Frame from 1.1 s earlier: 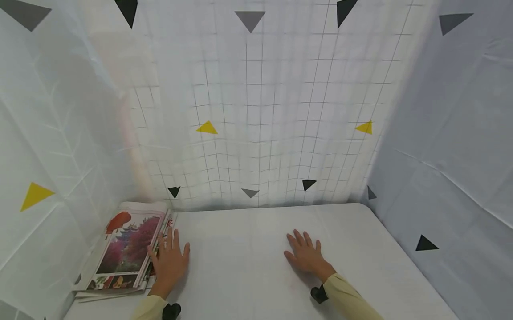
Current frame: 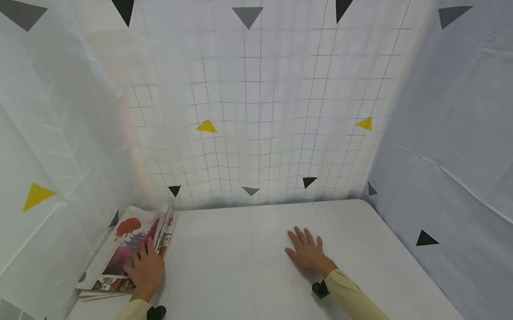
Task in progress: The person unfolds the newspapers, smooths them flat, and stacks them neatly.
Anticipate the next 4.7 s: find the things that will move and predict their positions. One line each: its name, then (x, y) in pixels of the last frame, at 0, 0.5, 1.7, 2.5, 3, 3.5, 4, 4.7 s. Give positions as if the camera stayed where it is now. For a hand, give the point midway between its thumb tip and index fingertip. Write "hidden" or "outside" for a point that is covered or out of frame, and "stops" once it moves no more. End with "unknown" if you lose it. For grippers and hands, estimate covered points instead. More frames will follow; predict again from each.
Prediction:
newspaper with pink flower photos: (127, 248) (137, 243) (173, 231) (188, 232) (195, 232) (198, 232) (211, 232) (236, 234)
left hand: (158, 246) (164, 241) (199, 236) (215, 238) (224, 241) (194, 237) (210, 240) (236, 243)

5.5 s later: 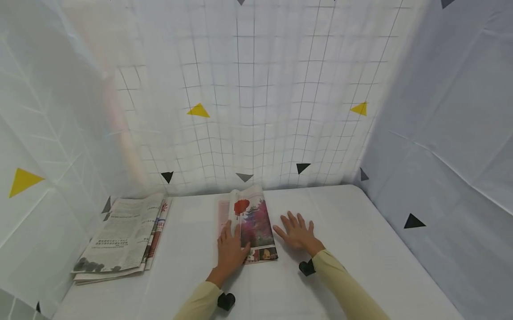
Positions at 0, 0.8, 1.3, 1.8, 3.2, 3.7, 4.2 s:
left hand: (250, 234) (251, 228) (252, 223) (251, 220) (267, 218) (262, 228) (254, 234)

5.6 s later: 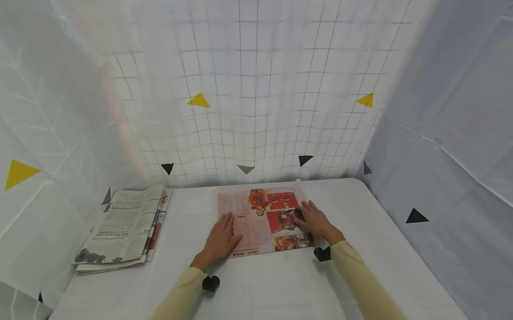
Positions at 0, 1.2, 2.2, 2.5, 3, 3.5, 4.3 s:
newspaper with pink flower photos: (263, 220) (264, 220) (265, 216) (265, 213) (264, 213) (263, 211) (264, 209)
left hand: (242, 225) (225, 221) (213, 217) (213, 217) (217, 216) (216, 207) (217, 205)
right hand: (302, 214) (309, 198) (315, 194) (316, 191) (317, 190) (319, 187) (324, 186)

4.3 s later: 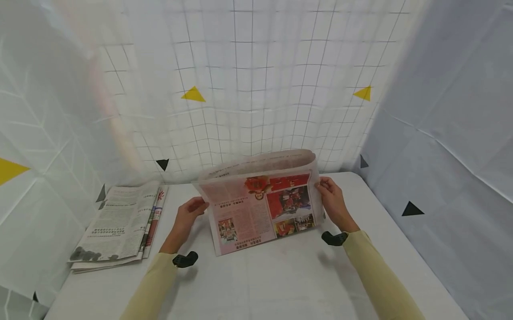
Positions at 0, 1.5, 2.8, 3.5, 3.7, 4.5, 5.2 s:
newspaper with pink flower photos: (261, 204) (272, 223) (270, 241) (266, 238) stops
left hand: (213, 201) (211, 200) (225, 221) (215, 217) stops

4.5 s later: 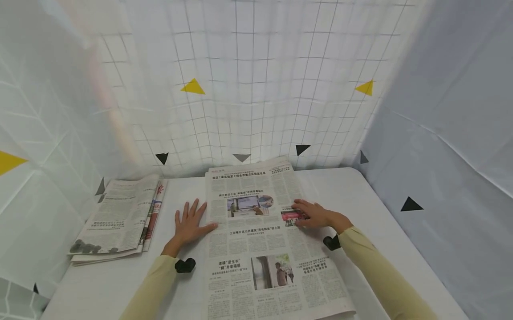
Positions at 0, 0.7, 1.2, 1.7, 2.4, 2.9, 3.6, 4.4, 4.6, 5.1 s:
newspaper with pink flower photos: (265, 236) (264, 236) (264, 236) (264, 236) (264, 235) (264, 236) (264, 236) (265, 236) (265, 236) (279, 235)
left hand: (215, 214) (217, 212) (216, 211) (218, 207) (219, 209) (221, 210) (223, 209) (223, 213) (226, 213) (241, 214)
right hand: (299, 214) (297, 214) (297, 216) (297, 217) (297, 216) (296, 216) (296, 217) (295, 213) (291, 212) (274, 203)

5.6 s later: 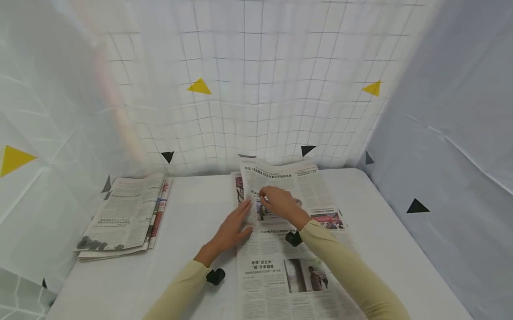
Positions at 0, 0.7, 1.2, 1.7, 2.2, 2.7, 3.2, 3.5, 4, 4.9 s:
newspaper with pink flower photos: (293, 236) (299, 236) (300, 236) (301, 237) (290, 235) (283, 236) (277, 236) (271, 236) (265, 235) (255, 235)
left hand: (257, 215) (263, 220) (250, 215) (251, 219) (245, 218) (238, 214) (228, 217) (222, 216) (221, 215) (209, 213)
right hand: (264, 198) (256, 203) (260, 203) (263, 203) (266, 195) (272, 186) (280, 181) (283, 176) (296, 164) (326, 153)

